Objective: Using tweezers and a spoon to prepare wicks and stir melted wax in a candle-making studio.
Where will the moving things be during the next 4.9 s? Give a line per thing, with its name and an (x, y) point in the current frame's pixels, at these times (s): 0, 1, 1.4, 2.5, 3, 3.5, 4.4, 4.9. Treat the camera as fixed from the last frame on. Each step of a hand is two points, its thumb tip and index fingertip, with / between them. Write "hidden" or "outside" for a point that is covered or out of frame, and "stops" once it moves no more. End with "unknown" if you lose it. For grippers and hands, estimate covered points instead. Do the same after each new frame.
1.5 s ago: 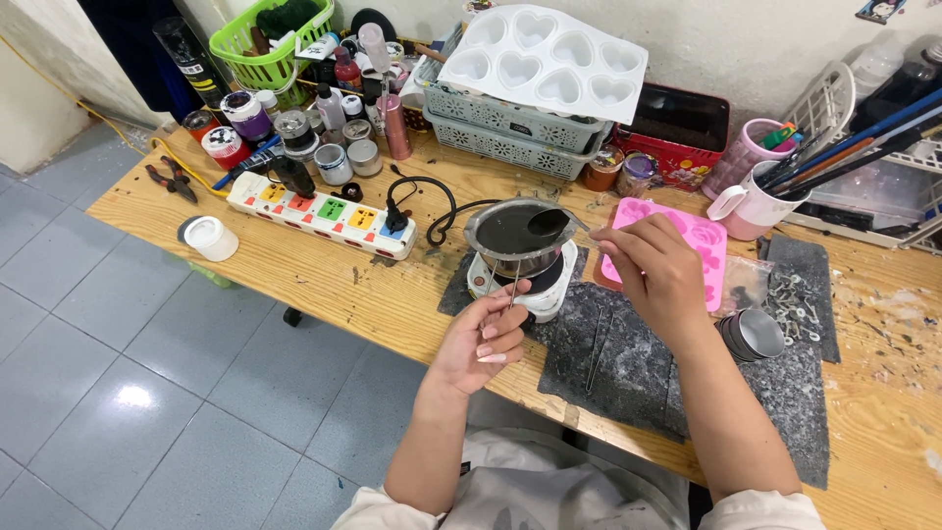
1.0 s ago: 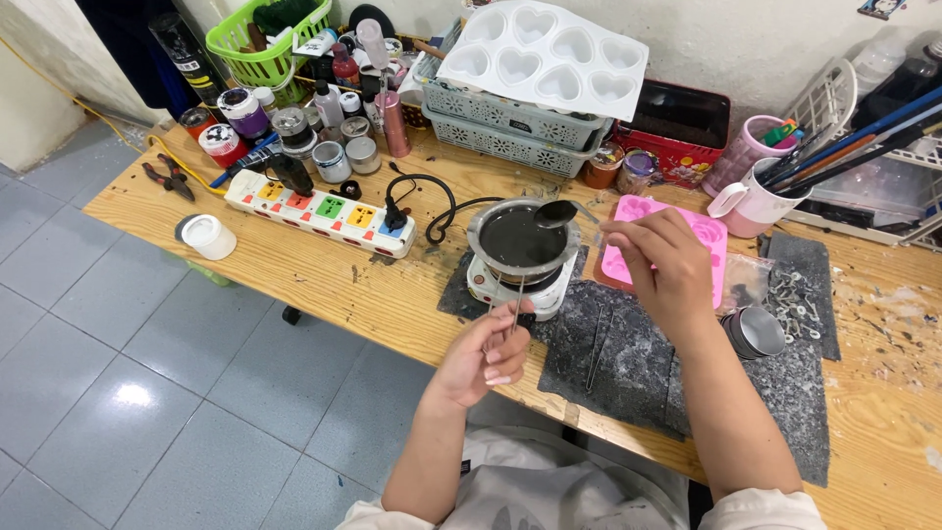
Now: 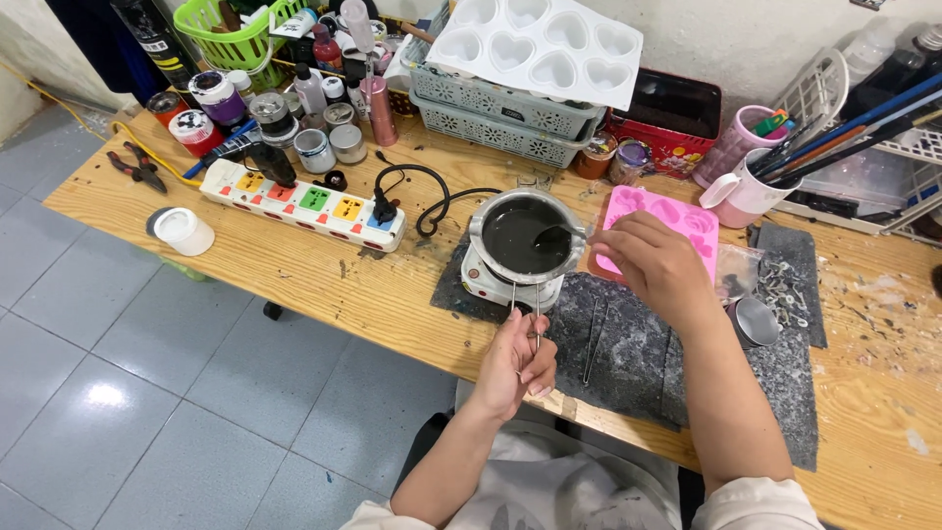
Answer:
metal melting pot with wire handle: (525, 237) (526, 237) (526, 238) (541, 238) (544, 239) (555, 237) (555, 234) (571, 240)
metal spoon: (570, 234) (574, 228) (576, 216) (561, 251) (573, 237) (587, 219) (580, 223) (612, 253)
left hand: (511, 309)/(541, 334) (525, 315)/(558, 333) (537, 316)/(570, 331) (445, 294)/(462, 294) (444, 291)/(462, 281) (487, 337)/(504, 316) (575, 358)/(576, 321) (554, 318)/(594, 325)
right hand: (597, 251)/(600, 239) (607, 252)/(607, 240) (610, 244)/(610, 230) (573, 259)/(570, 249) (577, 250)/(581, 241) (616, 217)/(608, 213) (612, 216)/(602, 211) (606, 261)/(603, 249)

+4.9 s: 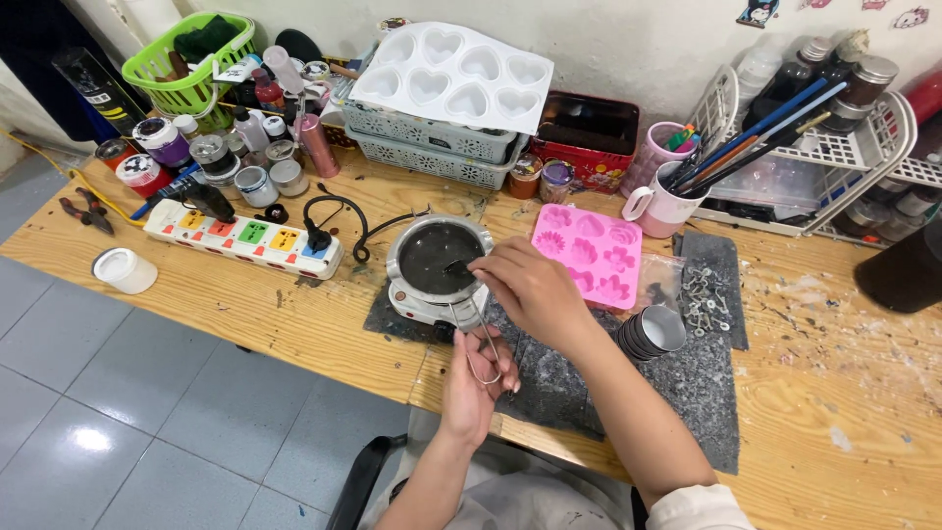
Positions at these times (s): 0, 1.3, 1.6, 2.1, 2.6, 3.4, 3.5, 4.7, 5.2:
metal spoon: (467, 268) (470, 267) (460, 258) (467, 253) (471, 266) (498, 245) stops
stack of small metal tins: (651, 333) (651, 333) (651, 333) (651, 333) (651, 333) (651, 333) (651, 333) (747, 251) (695, 219)
left hand: (459, 333)/(499, 336) (487, 340)/(501, 335) (489, 340)/(502, 336) (488, 339)/(503, 335) (487, 341)/(501, 335) (590, 379)/(584, 341) (604, 348)/(600, 318) (671, 350)/(664, 303) (669, 352)/(659, 303)
right hand: (480, 275)/(477, 264) (498, 285)/(488, 268) (488, 293)/(477, 273) (497, 274)/(486, 255) (495, 268)/(490, 258) (625, 190)/(615, 178) (679, 192)/(666, 180) (701, 268)/(781, 222) (660, 235)/(721, 193)

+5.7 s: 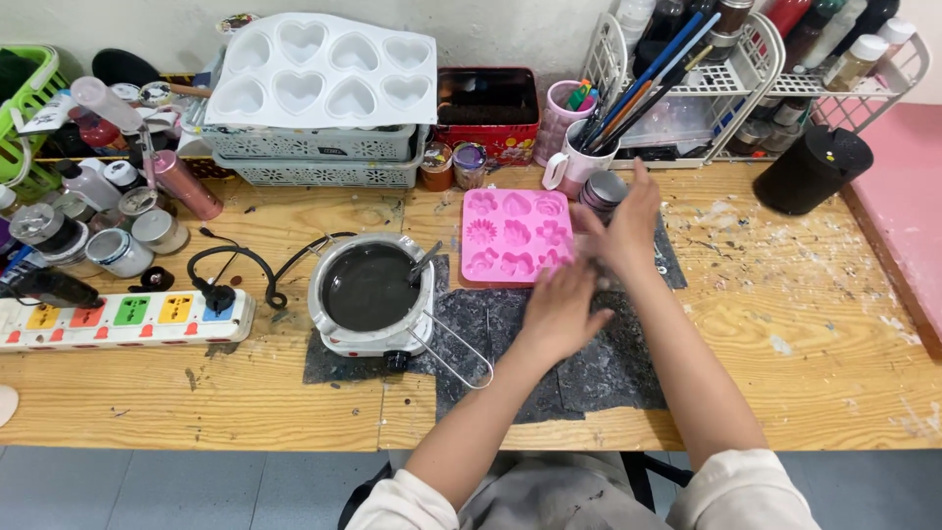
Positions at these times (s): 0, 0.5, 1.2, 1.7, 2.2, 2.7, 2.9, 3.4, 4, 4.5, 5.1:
left hand: (608, 318)/(588, 269) (555, 304)/(526, 274) (557, 261)/(554, 248) (553, 252)/(548, 252) (591, 274)/(588, 272) (442, 262)/(435, 261) (377, 272)/(374, 267) (596, 318)/(586, 300) (502, 268)/(502, 252) (507, 275)/(505, 262) (509, 272)/(504, 262)
right hand: (571, 218)/(635, 164) (577, 256)/(577, 251) (568, 251)/(563, 245) (562, 250)/(576, 236) (569, 250)/(580, 237) (564, 254)/(576, 243) (566, 253)/(576, 243) (570, 260)/(576, 248) (555, 265)/(553, 255) (533, 275)/(533, 266) (521, 284)/(525, 275)

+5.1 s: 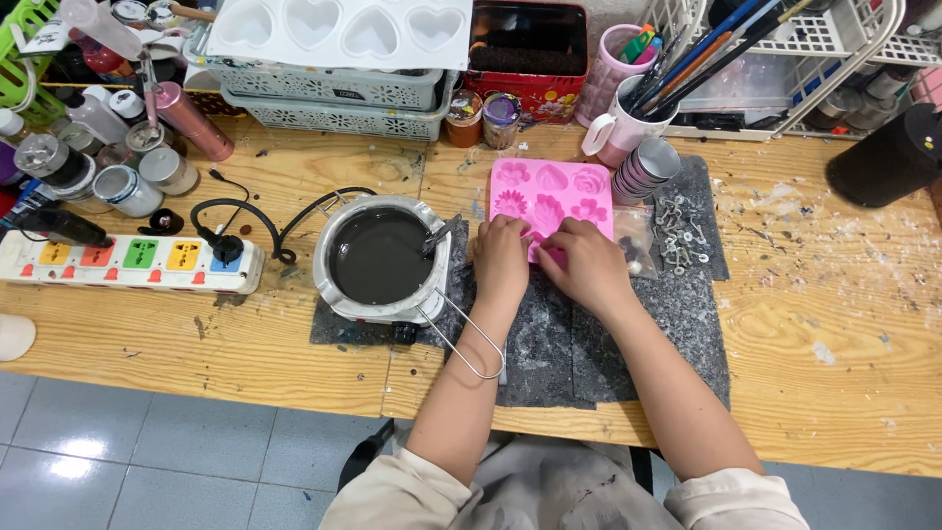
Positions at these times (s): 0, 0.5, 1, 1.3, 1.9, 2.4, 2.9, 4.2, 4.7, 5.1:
pink silicone flower mold: (551, 212) (551, 212) (554, 210) (554, 210) (554, 208) (559, 195) (556, 192) (547, 199) (551, 212) (551, 200)
left hand: (530, 240)/(527, 228) (529, 240)/(528, 227) (531, 242)/(530, 226) (531, 243)/(530, 226) (529, 241)/(527, 222) (561, 224)/(493, 197) (530, 210)/(545, 208) (525, 213)/(541, 207) (524, 213)/(530, 208) (542, 217)/(547, 213)
right hand: (542, 255)/(547, 246) (541, 254)/(543, 249) (540, 251)/(542, 244) (541, 250)/(547, 241) (545, 243)/(558, 221) (567, 212)/(574, 210) (574, 206)/(573, 199) (551, 211)/(548, 207) (383, 267)/(382, 258) (446, 228)/(428, 203)

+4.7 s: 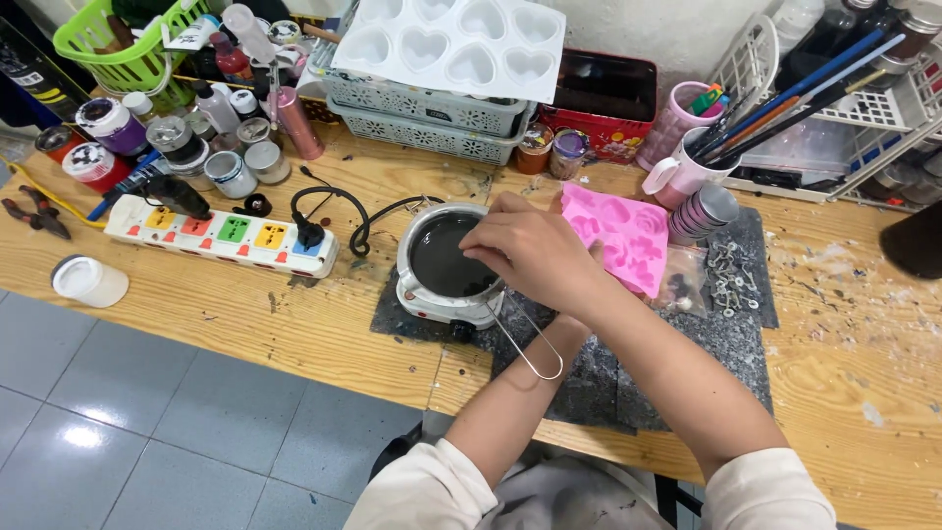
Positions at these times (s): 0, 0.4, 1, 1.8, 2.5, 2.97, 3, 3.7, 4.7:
metal tweezers: (557, 371) (557, 371) (557, 371) (557, 371) (641, 294) (706, 234) (707, 233) (690, 264) (671, 266)
left hand: (587, 235)/(592, 232) (604, 240)/(607, 239) (589, 252)/(566, 225) (603, 242)/(605, 234) (612, 244)/(613, 235) (606, 244)/(605, 234) (605, 244)/(605, 235) (603, 254)/(606, 246) (603, 251)/(606, 244)
right hand: (473, 255)/(472, 247) (537, 226)/(526, 203) (633, 260)/(634, 237) (603, 352)/(615, 350) (673, 367)/(673, 364) (705, 260)/(701, 239) (699, 255)/(700, 232) (680, 271)/(691, 253) (659, 266)/(672, 260)

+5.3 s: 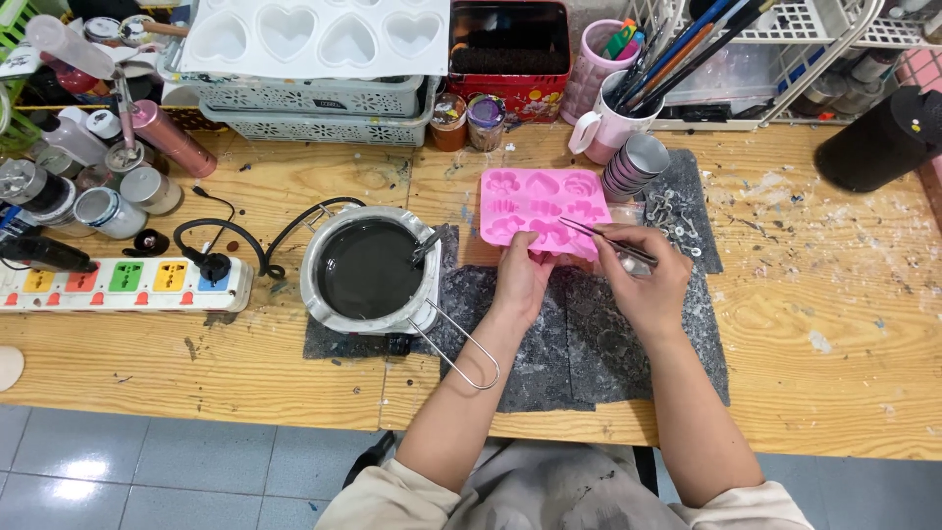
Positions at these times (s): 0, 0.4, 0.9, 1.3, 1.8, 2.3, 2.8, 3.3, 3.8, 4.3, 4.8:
metal tweezers: (608, 241) (597, 243) (605, 241) (599, 240) (616, 232) (601, 238) (613, 237) (607, 234) (618, 230) (609, 228) (630, 226)
right hand: (602, 238)/(615, 231) (587, 243)/(599, 233) (593, 242)/(607, 230) (588, 240)/(596, 228) (610, 229)/(623, 217) (591, 238)/(600, 225) (605, 233)/(614, 225) (596, 233)/(603, 221) (613, 227)/(625, 213) (602, 228)/(606, 216) (626, 222)/(635, 206)

